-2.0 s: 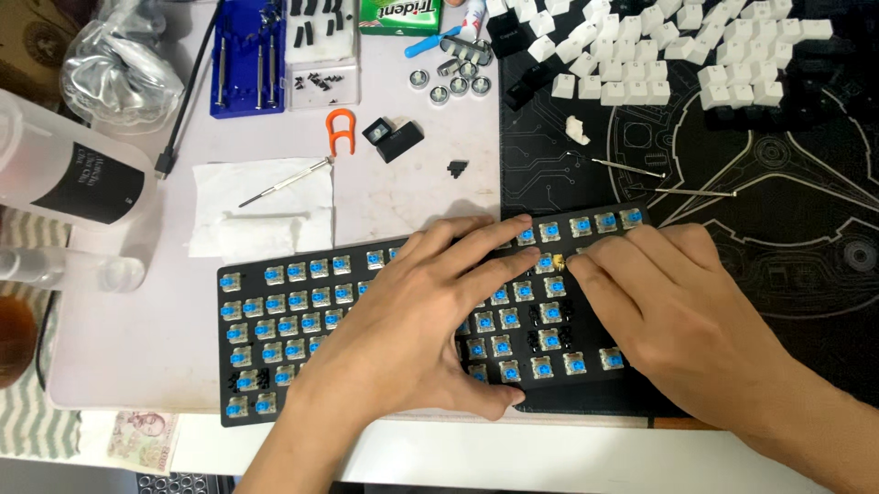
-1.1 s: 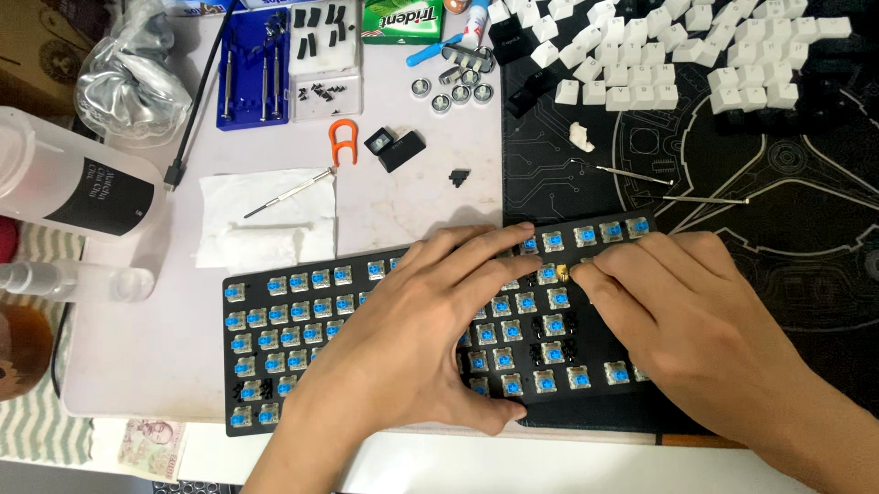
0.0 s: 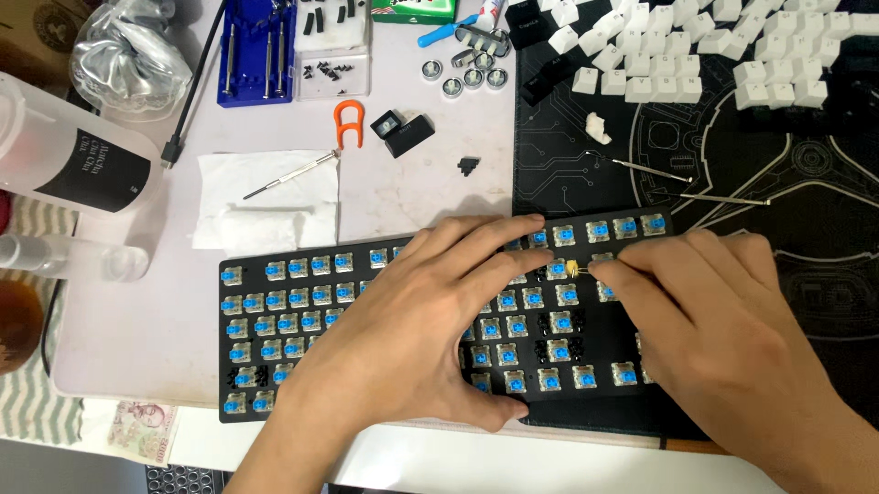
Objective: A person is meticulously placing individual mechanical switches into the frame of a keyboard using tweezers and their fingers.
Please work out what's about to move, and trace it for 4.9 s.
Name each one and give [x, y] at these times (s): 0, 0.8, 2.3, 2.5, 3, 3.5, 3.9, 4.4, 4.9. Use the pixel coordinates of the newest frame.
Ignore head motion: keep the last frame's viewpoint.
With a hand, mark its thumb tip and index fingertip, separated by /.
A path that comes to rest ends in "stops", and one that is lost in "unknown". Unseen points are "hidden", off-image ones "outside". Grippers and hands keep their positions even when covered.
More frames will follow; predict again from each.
left hand: [515, 421]/[551, 259] [515, 424]/[550, 253] [522, 429]/[553, 265] [542, 428]/[558, 264] [540, 438]/[558, 263] [528, 426]/[544, 260] [530, 430]/[545, 263] [531, 444]/[552, 260] [581, 396]/[593, 248]
right hand: [643, 290]/[606, 272] [649, 289]/[600, 275] [629, 284]/[601, 271] [639, 283]/[602, 270] [636, 289]/[604, 274] [654, 292]/[603, 274] [619, 290]/[598, 276] [639, 289]/[600, 268] [631, 290]/[602, 269]

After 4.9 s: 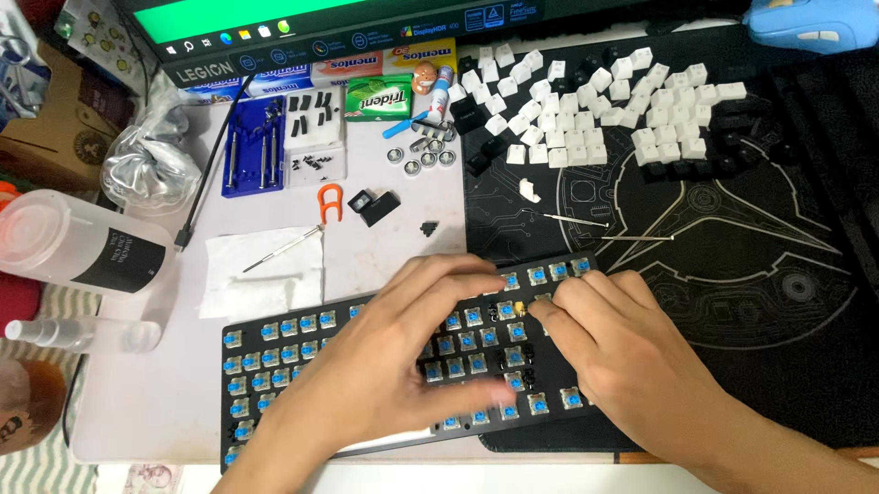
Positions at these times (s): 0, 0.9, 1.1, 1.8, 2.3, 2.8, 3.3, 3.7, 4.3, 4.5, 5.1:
metal tweezers: hidden hidden hidden hidden hidden [562, 302] [557, 285] [558, 283] [562, 285] [564, 281] [569, 274]
left hand: [510, 405]/[508, 286] [538, 474]/[540, 288] [526, 485]/[540, 289] [528, 455]/[537, 262] [529, 454]/[556, 293] [529, 456]/[546, 279] [528, 454]/[548, 286] [529, 454]/[549, 290] [529, 451]/[548, 288] [531, 446]/[546, 288] [530, 444]/[546, 288]
right hand: [562, 318]/[538, 302] [566, 339]/[533, 311] [566, 328]/[542, 316] [575, 318]/[564, 329] [572, 308]/[575, 315] [581, 312]/[580, 310] [579, 280]/[572, 284] [581, 273]/[573, 280] [576, 278]/[582, 278] [582, 278]/[578, 272] [589, 260]/[576, 260]

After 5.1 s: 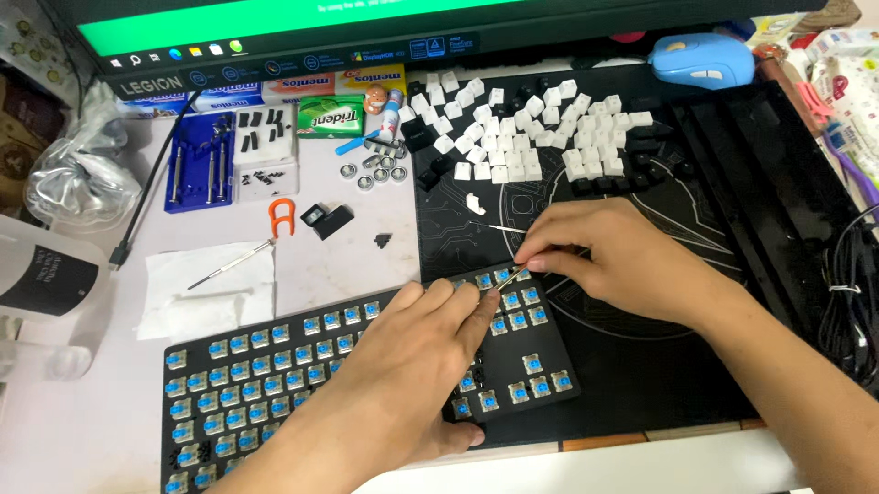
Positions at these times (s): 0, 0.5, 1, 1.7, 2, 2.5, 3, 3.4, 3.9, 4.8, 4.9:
metal tweezers: [511, 277] [527, 263] [517, 276] [507, 286] [507, 285] [513, 278] [504, 289] [505, 289] [502, 290] [491, 290] [491, 289]
long silver precision screwdriver: hidden hidden [593, 319] [484, 339] [535, 318] [571, 237] [540, 272] [552, 281] [551, 278] [524, 274] [522, 268]
left hand: [483, 441]/[491, 292] [475, 451]/[493, 291] [411, 431]/[496, 306] [405, 335]/[457, 343] [421, 327]/[462, 335] [425, 323]/[492, 305] [430, 320]/[492, 312] [430, 316]/[486, 305] [434, 315]/[459, 322] [433, 318]/[468, 310] [434, 319]/[468, 309]
right hand: [528, 264]/[517, 265] [565, 249]/[565, 238] [580, 325]/[561, 317] [471, 339]/[464, 335] [526, 314]/[518, 320] [575, 238]/[556, 253] [521, 279]/[513, 274] [529, 274]/[520, 271] [527, 268]/[518, 272] [527, 253]/[505, 270] [521, 255]/[503, 267]

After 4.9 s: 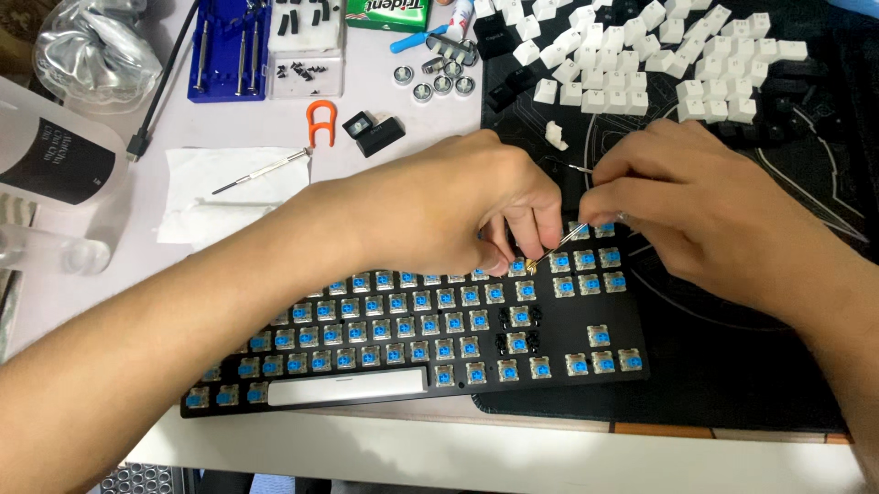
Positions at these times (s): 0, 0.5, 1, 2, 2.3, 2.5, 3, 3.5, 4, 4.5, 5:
long silver precision screwdriver: [618, 217] [627, 221] [627, 218] [630, 238] [631, 261] [625, 262] hidden hidden hidden hidden [674, 198]
left hand: [497, 263]/[542, 257] [489, 240]/[554, 254] [499, 244]/[561, 248] [496, 265]/[572, 257] [518, 252]/[554, 250] [534, 254]/[540, 236] [499, 267]/[518, 269] [496, 271]/[526, 273] stops
right hand: [616, 201]/[590, 213] [619, 211]/[598, 222] [621, 206]/[592, 218] [619, 230]/[597, 232] [634, 239]/[600, 240] [644, 237]/[604, 240] [657, 242]/[599, 230] [656, 237]/[601, 227] [626, 216]/[591, 218] [621, 228]/[591, 224] [665, 217]/[622, 199]

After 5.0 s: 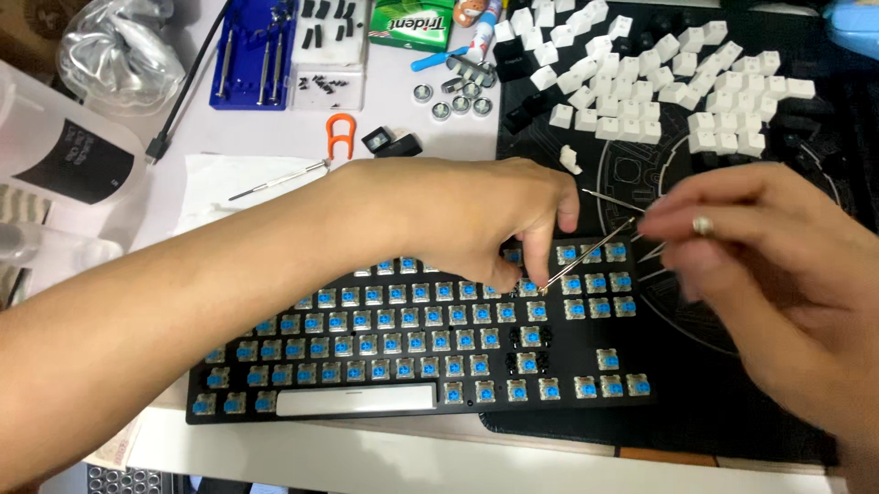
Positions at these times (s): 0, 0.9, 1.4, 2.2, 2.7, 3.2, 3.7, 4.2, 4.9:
metal tweezers: [588, 254] [596, 258] [580, 270] stops
long silver precision screwdriver: [698, 226] [697, 189] [634, 263] [647, 302] [648, 300] [640, 274] [634, 270] [644, 282] [640, 279]
left hand: [513, 285]/[540, 290] [514, 286]/[536, 295] [512, 285]/[541, 294] [514, 285]/[544, 295] [515, 284]/[545, 294] [506, 278]/[553, 288] [510, 282]/[571, 274] [508, 278]/[550, 291] [508, 286]/[588, 267]
right hand: [688, 244]/[645, 224] [675, 203]/[647, 181] [622, 257]/[601, 255] [668, 263]/[604, 267] [657, 255]/[602, 264] [627, 240]/[594, 256] [626, 241]/[592, 257] [627, 256]/[597, 261] [622, 257]/[603, 260]

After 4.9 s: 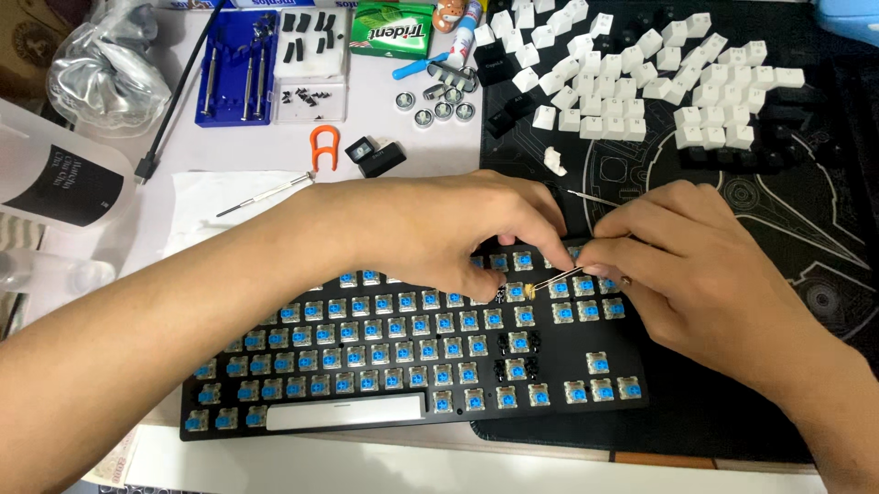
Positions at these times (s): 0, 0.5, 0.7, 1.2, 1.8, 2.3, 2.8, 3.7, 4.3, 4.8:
metal tweezers: [566, 274] [564, 276] [565, 275] [567, 274] [566, 276] [566, 277] [566, 278] [562, 281] [612, 260] [659, 285]
long silver precision screwdriver: [625, 281] [640, 254] [645, 250] [644, 251] [638, 252] [637, 255] hidden hidden [682, 282] [712, 270]
left hand: [491, 293]/[571, 271] [494, 293]/[569, 276] [494, 291]/[571, 274] [492, 294]/[558, 278] [491, 288]/[532, 290] [522, 277]/[549, 280] [520, 286]/[537, 291] [517, 273]/[528, 300] [480, 254]/[503, 266] [476, 279]/[490, 290]
right hand: [606, 260]/[587, 263] [623, 248]/[591, 259] [630, 250]/[594, 260] [633, 246]/[589, 253] [633, 250]/[593, 261] [645, 252]/[593, 262] [639, 253]/[592, 266] [635, 256]/[590, 267] [652, 258]/[638, 250] [708, 280]/[684, 253]

